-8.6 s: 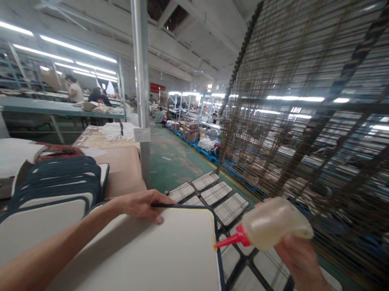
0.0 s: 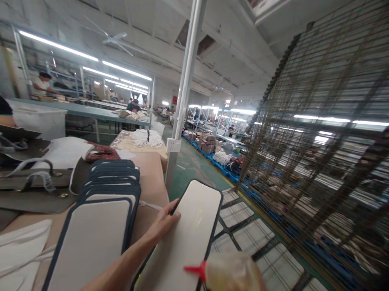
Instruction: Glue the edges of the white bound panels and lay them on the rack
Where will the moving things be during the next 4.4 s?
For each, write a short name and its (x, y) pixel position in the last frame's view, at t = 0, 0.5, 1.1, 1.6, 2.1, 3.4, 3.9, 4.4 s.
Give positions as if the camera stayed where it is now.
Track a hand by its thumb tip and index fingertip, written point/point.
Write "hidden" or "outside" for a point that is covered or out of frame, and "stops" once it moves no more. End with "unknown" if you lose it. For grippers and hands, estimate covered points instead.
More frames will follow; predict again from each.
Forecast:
glue squeeze bottle with red nozzle: hidden (242, 227) (248, 214) (249, 212) (240, 212) (151, 213) (152, 216) (171, 226)
white panel with dark bound edge: (182, 241) (188, 239) (199, 235) (200, 240) (197, 238) hidden hidden outside
left hand: (182, 215)/(186, 201) (184, 217)/(189, 202) (181, 229)/(194, 208) (177, 235)/(189, 212) (175, 234)/(189, 211) unknown

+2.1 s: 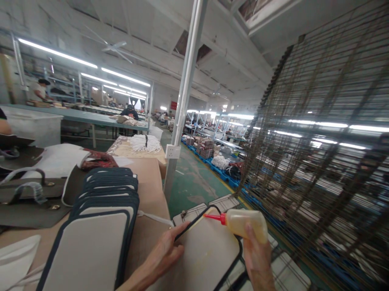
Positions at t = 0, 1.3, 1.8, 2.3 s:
glue squeeze bottle with red nozzle: (245, 224) (151, 227) (152, 230) (172, 240)
white panel with dark bound edge: (201, 255) hidden hidden outside
right hand: (248, 221)/(251, 216) (149, 229)/(162, 214) (148, 236)/(161, 219) (178, 233)/(169, 237)

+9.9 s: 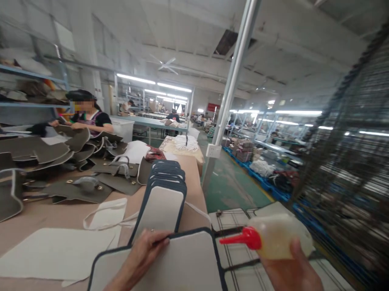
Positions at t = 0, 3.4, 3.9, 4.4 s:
glue squeeze bottle with red nozzle: (278, 237) hidden hidden outside
white panel with dark bound edge: (161, 271) (177, 250) (189, 259) (189, 262)
left hand: (169, 238)/(173, 236) (200, 213)/(196, 220) (206, 217)/(198, 225) (202, 222)/(191, 227)

